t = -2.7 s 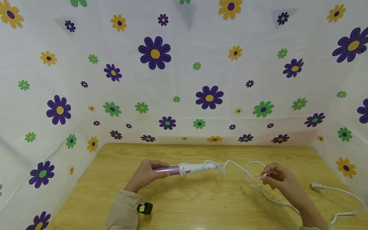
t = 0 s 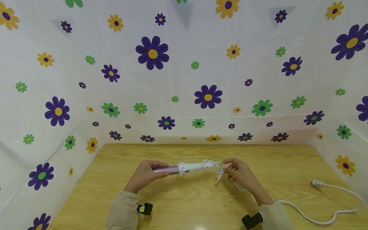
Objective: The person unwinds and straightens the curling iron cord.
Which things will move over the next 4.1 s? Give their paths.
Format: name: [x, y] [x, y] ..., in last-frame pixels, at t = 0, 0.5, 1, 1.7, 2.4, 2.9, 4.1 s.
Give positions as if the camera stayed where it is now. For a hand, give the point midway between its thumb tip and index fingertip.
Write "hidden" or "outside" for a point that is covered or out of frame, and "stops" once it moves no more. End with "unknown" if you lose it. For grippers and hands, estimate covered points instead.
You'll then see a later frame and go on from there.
white and purple curling iron: [183, 168] [186, 168] [187, 175] [184, 168] [185, 167] [187, 177] [173, 172]
white power cord: [232, 181] [233, 181] [234, 178] [237, 179] [233, 182] [237, 176] [269, 169]
left hand: [171, 168] [173, 169] [175, 172] [171, 169] [172, 167] [174, 174] [161, 171]
right hand: [223, 164] [228, 164] [235, 156] [243, 166] [235, 168] [244, 160] [294, 161]

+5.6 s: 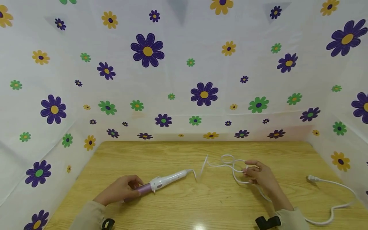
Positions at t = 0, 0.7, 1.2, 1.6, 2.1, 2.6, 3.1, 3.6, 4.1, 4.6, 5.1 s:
white and purple curling iron: [156, 184] [159, 185] [158, 185] [157, 187] [155, 192] [138, 192] [121, 188] [136, 191] [139, 192] stops
white power cord: [238, 171] [238, 183] [236, 185] [233, 184] [231, 182] [233, 177] [233, 168] [227, 163] [225, 166] [232, 166] [234, 164]
left hand: [146, 186] [166, 187] [168, 187] [167, 185] [166, 187] [150, 184] [134, 177] [145, 180] [147, 182] [145, 187] [144, 187]
right hand: [244, 164] [245, 169] [249, 182] [247, 187] [246, 190] [262, 181] [278, 177] [254, 168] [252, 167] [282, 189] [281, 192]

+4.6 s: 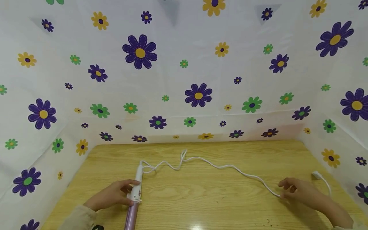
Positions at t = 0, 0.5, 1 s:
white power cord: [228, 166] [230, 164] [224, 155]
right hand: [276, 187] [276, 191] [260, 175]

